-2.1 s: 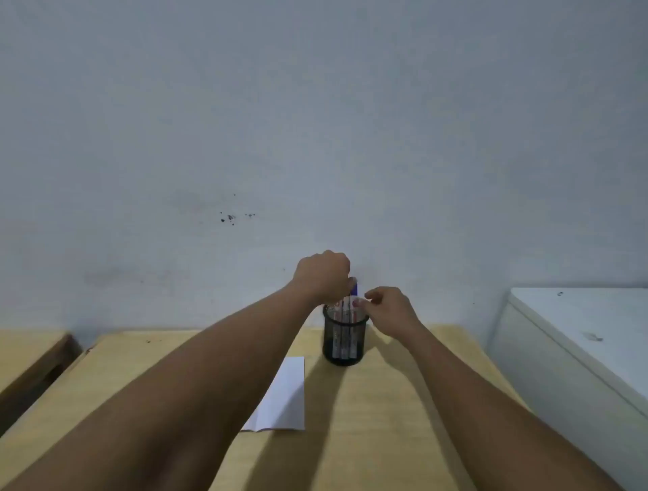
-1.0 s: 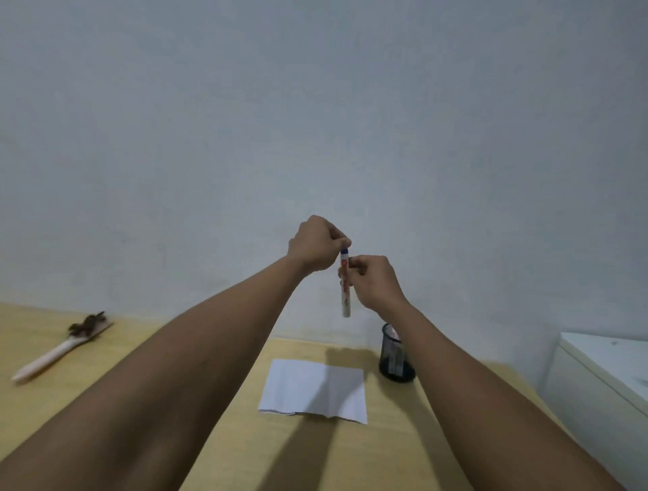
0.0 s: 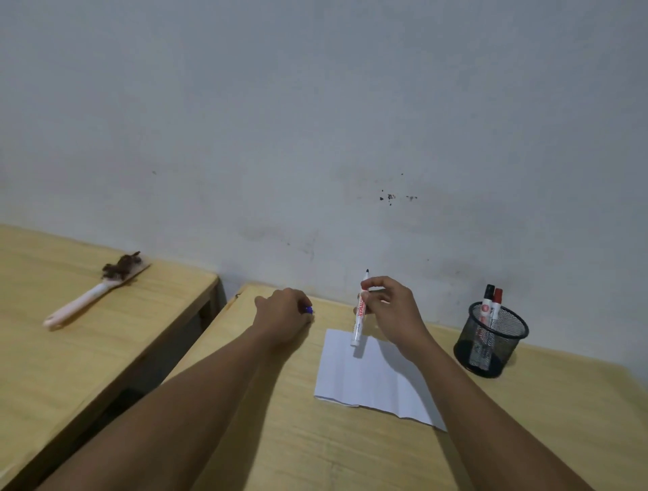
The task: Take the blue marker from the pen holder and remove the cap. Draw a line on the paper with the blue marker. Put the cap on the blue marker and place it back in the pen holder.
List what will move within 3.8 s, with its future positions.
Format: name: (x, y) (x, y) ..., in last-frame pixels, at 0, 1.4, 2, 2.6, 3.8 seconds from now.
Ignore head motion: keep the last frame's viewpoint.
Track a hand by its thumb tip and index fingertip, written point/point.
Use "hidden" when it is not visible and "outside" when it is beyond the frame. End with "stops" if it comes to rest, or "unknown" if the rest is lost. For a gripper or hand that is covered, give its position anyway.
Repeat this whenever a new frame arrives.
blue marker: (360, 310) (358, 303) (357, 304) (379, 291) (634, 246)
blue marker cap: (309, 310) (308, 313) (308, 313) (308, 313) (542, 261)
left hand: (312, 311)/(310, 304) (324, 386)/(329, 342) (324, 386)/(328, 343) (326, 388)/(325, 349) (540, 264)/(542, 254)
right hand: (366, 296)/(361, 290) (336, 311)/(337, 317) (334, 313)/(335, 319) (357, 292)/(354, 304) (584, 235)/(557, 259)

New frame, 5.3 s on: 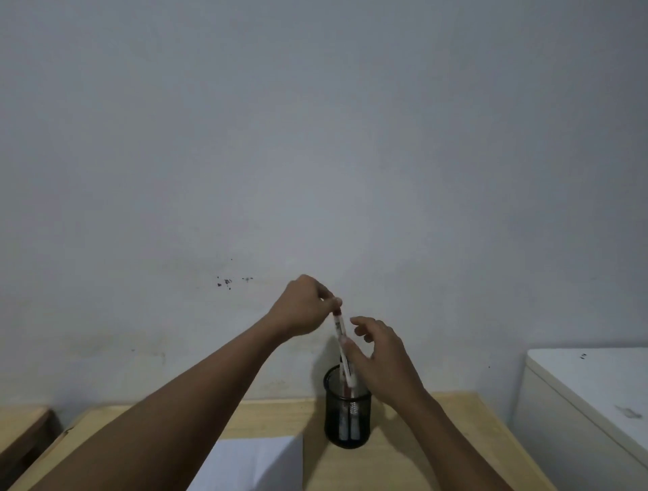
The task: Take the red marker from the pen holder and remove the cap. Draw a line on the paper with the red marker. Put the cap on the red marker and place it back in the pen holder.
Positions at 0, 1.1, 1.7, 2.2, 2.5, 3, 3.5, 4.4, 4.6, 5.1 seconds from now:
red marker: (343, 344) (227, 348) (246, 380) (209, 400) (212, 409) (207, 410) (205, 410) (211, 403) (228, 377) (273, 356)
red marker cap: (336, 310) (165, 358) (168, 401) (171, 427) (171, 427) (171, 427) (171, 427) (171, 427) (171, 427) (189, 376)
left hand: (340, 295)/(338, 307) (163, 345)/(169, 352) (166, 417)/(171, 396) (169, 472)/(168, 458) outside/(174, 459) outside/(175, 457) outside/(175, 459) outside/(168, 461) (165, 469)/(155, 441) (181, 377)/(188, 371)
right hand: (343, 337)/(348, 320) (207, 353)/(213, 338) (230, 377)/(231, 383) (184, 414)/(185, 422) (186, 422)/(185, 432) (183, 423)/(183, 437) (182, 424)/(182, 438) (196, 411)/(192, 425) (213, 381)/(211, 393) (255, 358)/(250, 370)

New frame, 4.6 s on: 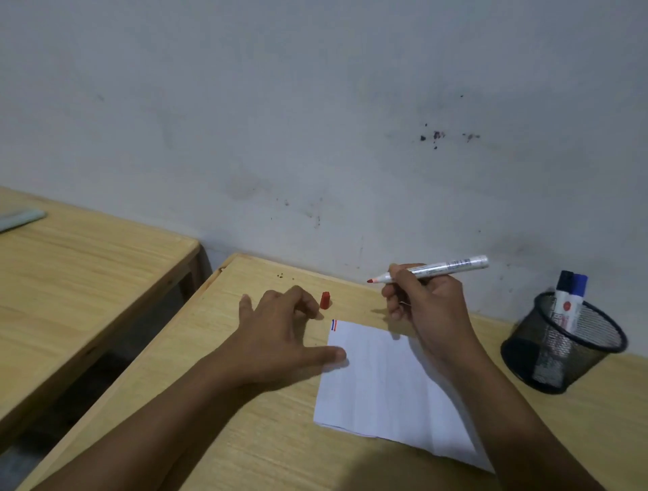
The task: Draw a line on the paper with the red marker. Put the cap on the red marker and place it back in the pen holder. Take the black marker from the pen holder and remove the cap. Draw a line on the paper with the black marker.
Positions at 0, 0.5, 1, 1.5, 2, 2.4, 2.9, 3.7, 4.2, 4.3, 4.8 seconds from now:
red marker: (428, 270) (572, 265) hidden outside outside (626, 333) (592, 329) stops
red marker cap: (325, 300) (378, 254) outside outside outside (603, 286) (592, 285) (575, 283) stops
black marker: (555, 321) (555, 321) (555, 321) (555, 321) (555, 321) (559, 322) (611, 263) (636, 170) (537, 248) (514, 261) (442, 285)
black marker cap: (565, 280) (565, 280) (565, 280) (565, 280) (565, 280) (567, 278) (597, 197) (482, 147) (405, 216) (379, 244) (321, 292)
left hand: (344, 349)/(321, 311) (377, 254)/(384, 248) outside outside outside/(640, 234) (581, 284)/(575, 265) (616, 203)/(615, 189) (496, 128)/(497, 142) (411, 196)/(405, 196) (384, 232)/(380, 223) (322, 291)/(320, 264)
right hand: (392, 268)/(383, 280) (499, 258)/(480, 272) outside outside outside (606, 295)/(612, 259) (644, 261)/(628, 234) (625, 146)/(597, 137) (500, 253)/(504, 227) (477, 265)/(490, 248) (422, 269)/(408, 280)

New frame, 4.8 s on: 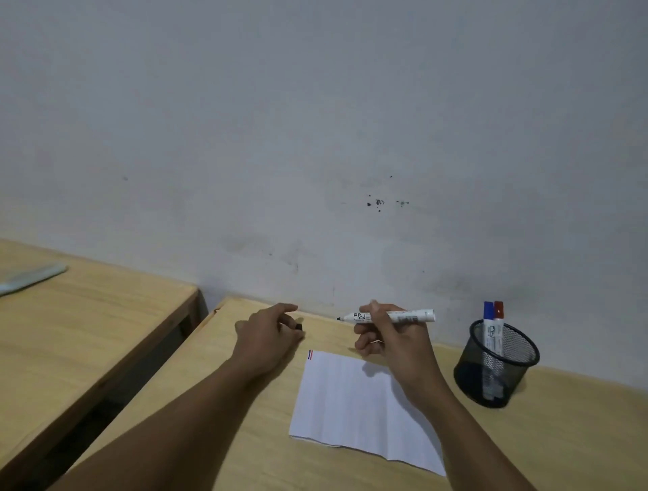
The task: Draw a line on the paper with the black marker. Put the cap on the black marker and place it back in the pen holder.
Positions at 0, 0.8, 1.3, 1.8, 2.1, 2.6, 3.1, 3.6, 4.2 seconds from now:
black marker: (388, 317) (353, 328) (350, 330) (350, 331) (349, 332) (353, 324) (462, 316) (590, 284) outside
black marker cap: (299, 327) (298, 331) (298, 331) (298, 331) (298, 331) (298, 331) (301, 329) (448, 282) (587, 265)
left hand: (299, 326)/(298, 303) (310, 383)/(312, 364) (308, 392)/(311, 367) (307, 392)/(311, 367) (306, 391)/(311, 368) (310, 399)/(303, 325) (300, 317)/(304, 334) (437, 293)/(452, 282) (605, 278)/(611, 255)
right hand: (370, 305)/(361, 314) (325, 334)/(329, 349) (322, 336)/(326, 354) (320, 339)/(324, 353) (320, 341)/(325, 355) (331, 323)/(331, 338) (419, 307)/(416, 321) (501, 264)/(484, 283) (578, 291)/(625, 257)

